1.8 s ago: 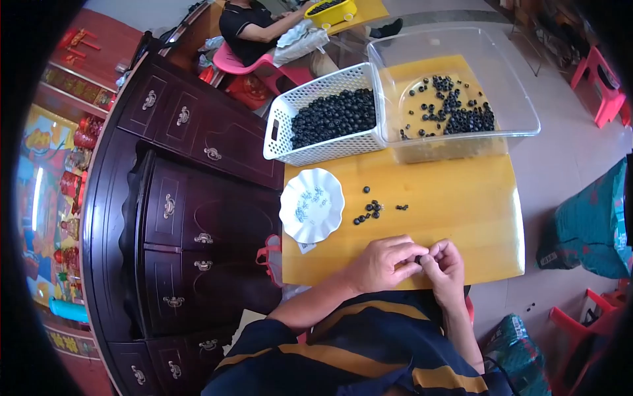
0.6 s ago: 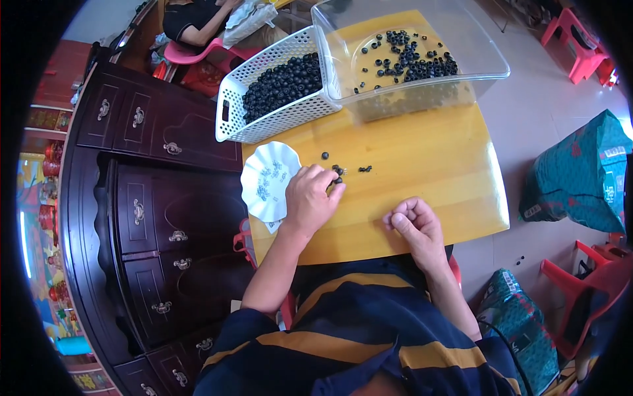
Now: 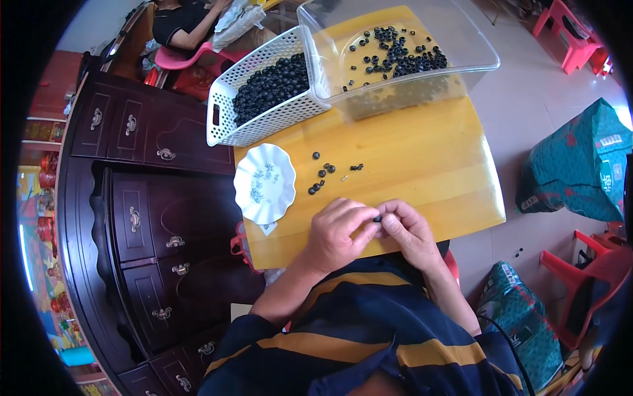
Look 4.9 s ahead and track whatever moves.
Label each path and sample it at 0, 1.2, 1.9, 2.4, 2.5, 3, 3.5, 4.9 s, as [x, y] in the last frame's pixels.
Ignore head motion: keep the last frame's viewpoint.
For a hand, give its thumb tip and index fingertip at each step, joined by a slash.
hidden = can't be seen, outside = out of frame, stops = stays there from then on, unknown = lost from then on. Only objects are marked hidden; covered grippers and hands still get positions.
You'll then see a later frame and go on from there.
black round bead: [378, 218] [393, 206] [389, 211] [394, 207] [394, 205] [395, 205] [392, 207] [387, 216]
small black plastic plunger: [353, 167] [353, 167] [353, 167] [363, 175] [365, 177] [375, 185] [389, 207] [382, 218]
tiny metal spring: [344, 178] [369, 206] hidden hidden hidden hidden hidden hidden
left hand: [374, 222]/[374, 213] [359, 204]/[360, 202] [384, 213]/[382, 207] [358, 177]/[355, 165] [358, 173]/[355, 163] [370, 189]/[369, 185] [383, 211]/[386, 203] [380, 223]/[377, 216]
right hand: [387, 217]/[380, 216] [397, 212]/[394, 196] [389, 217]/[389, 204] [397, 211]/[396, 199] [397, 211]/[396, 198] [399, 210]/[397, 199] [396, 210]/[392, 198] [392, 221]/[391, 211]

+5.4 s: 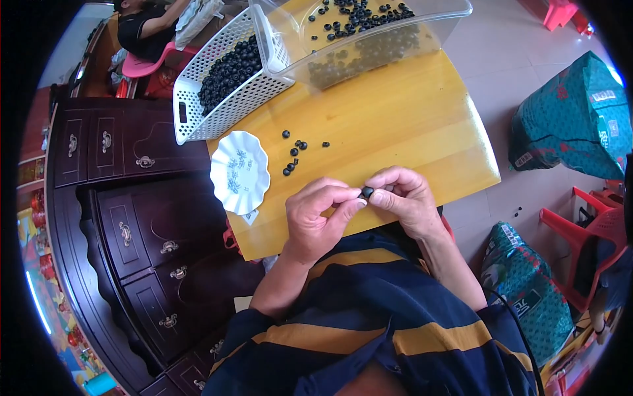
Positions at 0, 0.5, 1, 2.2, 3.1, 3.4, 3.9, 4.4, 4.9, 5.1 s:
black round bead: [367, 192] [368, 191] [366, 203] [368, 209] [284, 144] hidden hidden hidden hidden hidden
small black plastic plunger: [361, 196] [363, 196] [365, 211] hidden hidden hidden hidden hidden hidden hidden
left hand: [364, 200]/[357, 195] [361, 197]/[356, 192] [369, 217]/[368, 188] [373, 217]/[373, 195] [291, 154]/[285, 140] [196, 107]/[194, 95] [256, 170]/[252, 161] [253, 167]/[252, 162] [358, 196]/[360, 189] [362, 197]/[368, 185]
right hand: [373, 197]/[371, 185] [375, 193]/[371, 184] [371, 199]/[364, 198] [377, 208]/[374, 185] [392, 184]/[388, 172] [392, 182]/[388, 168] [390, 184]/[388, 171] [385, 185]/[384, 174] [370, 190]/[360, 190] [370, 191]/[362, 192]

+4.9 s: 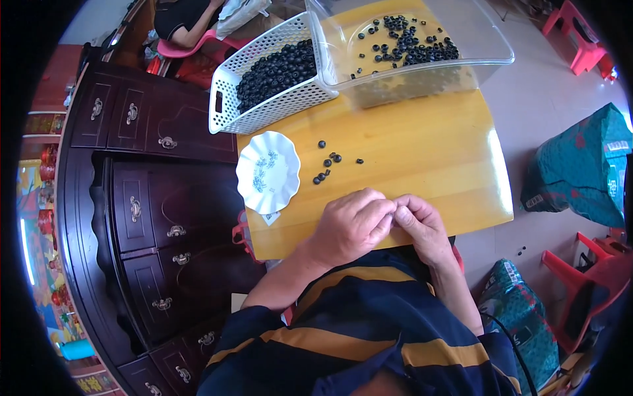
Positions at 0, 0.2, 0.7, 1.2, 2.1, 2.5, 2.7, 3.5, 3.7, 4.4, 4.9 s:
black round bead: [321, 176] [321, 176] [321, 176] [321, 176] [321, 176] [331, 189] [339, 199] [361, 205] [363, 207] [373, 210] [384, 200]
tiny metal spring: hidden hidden hidden [381, 197] [328, 205] [321, 212] [327, 208] hidden hidden hidden hidden
left hand: [386, 215]/[390, 209] [389, 216]/[398, 207] [394, 218]/[394, 207] [372, 197]/[371, 193] [326, 208]/[323, 203] [317, 215]/[314, 211] [324, 210]/[320, 205] [352, 209]/[350, 204] [356, 213]/[354, 206] [365, 224]/[371, 202] [327, 186]/[324, 174]
right hand: [396, 212]/[387, 210] [396, 212]/[388, 212] [403, 206]/[394, 209] [387, 203]/[384, 202] [349, 182]/[343, 170] [337, 188]/[334, 180] [345, 209]/[348, 199] [369, 208]/[367, 199] [371, 209]/[370, 201] [382, 208]/[375, 201] [394, 200]/[382, 188]

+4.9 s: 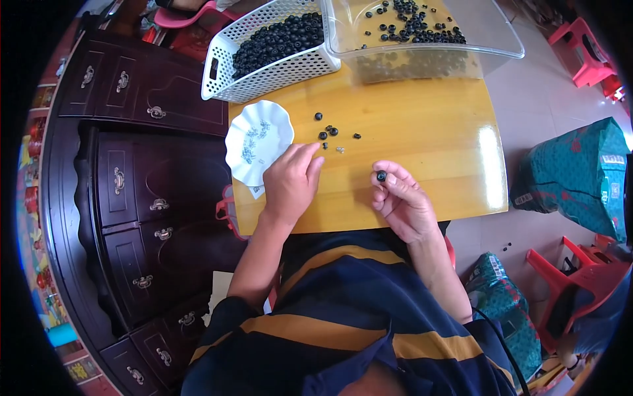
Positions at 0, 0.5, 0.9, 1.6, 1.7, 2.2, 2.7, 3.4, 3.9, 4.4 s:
black round bead: [381, 176] [379, 175] [378, 175] [369, 188] [368, 192] [364, 204] [360, 209] hidden hidden hidden
small black plastic plunger: [325, 146] [333, 157] [340, 167] [361, 190] [359, 193] [357, 208] hidden hidden hidden hidden
left hand: [321, 160]/[318, 147] [326, 149]/[325, 142] [334, 170]/[334, 164] [358, 196]/[356, 185] [357, 201]/[355, 187] [361, 227]/[369, 200] [361, 225]/[359, 208] [260, 66]/[259, 49] [340, 156]/[342, 146] [361, 186]/[363, 180]
right hand: [391, 177]/[378, 165] [390, 175]/[378, 167] [385, 178]/[376, 168] [374, 189]/[369, 181] [372, 192]/[368, 184] [368, 208]/[377, 189] [365, 211]/[375, 195] [373, 184]/[373, 178] [376, 183]/[375, 178] [376, 180]/[370, 180]

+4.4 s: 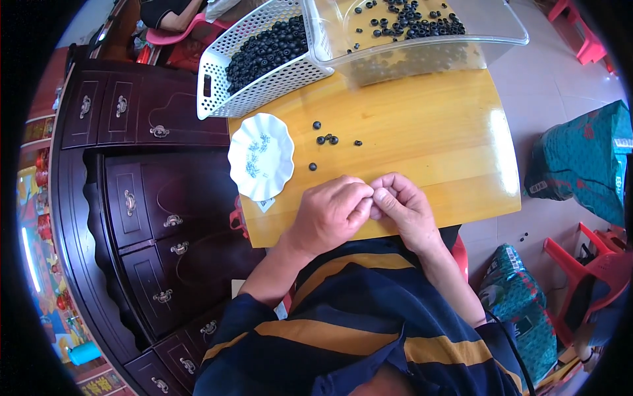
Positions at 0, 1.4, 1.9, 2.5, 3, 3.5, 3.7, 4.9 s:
black round bead: [313, 166] [313, 166] [313, 166] [313, 166] [338, 175] [344, 186] [347, 189] [412, 173]
tiny metal spring: hidden hidden [347, 200] [333, 204] [331, 193] hidden hidden hidden
tiny metal spring: hidden [358, 191] [348, 174] [336, 153] stops
left hand: [364, 196]/[365, 191] [353, 188]/[350, 190] [345, 202]/[339, 202] [330, 208]/[326, 207] [329, 196]/[323, 195] [337, 187]/[332, 184] [339, 193]/[334, 186] [342, 137]/[340, 133]
right hand: [380, 189]/[374, 188] [375, 191]/[376, 188] [379, 137]/[380, 134] [325, 170]/[320, 158] [343, 178]/[340, 170] [352, 191]/[347, 179] [353, 193]/[348, 182] [420, 176]/[412, 166]

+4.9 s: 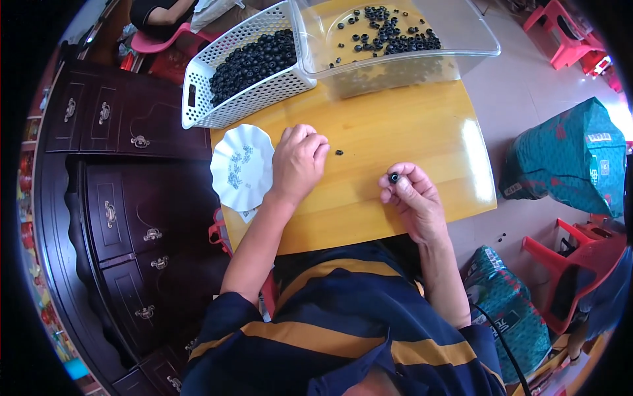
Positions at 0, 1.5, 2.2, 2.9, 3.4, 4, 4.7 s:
black round bead: [394, 178] [384, 183] [383, 184] [381, 185] [380, 185] stops
small black plastic plunger: [339, 152] hidden hidden hidden hidden hidden [337, 182]
tiny metal spring: [322, 160] [322, 160] [317, 149] [314, 142] [315, 145] hidden hidden
left hand: [324, 147]/[322, 143] [318, 181]/[320, 169] [314, 174]/[315, 162] [314, 167]/[315, 152] [320, 171]/[319, 167] [323, 163]/[321, 159] [334, 186]/[331, 179]
right hand: [401, 181]/[393, 172] [392, 186]/[383, 176] [390, 186]/[381, 178] unknown

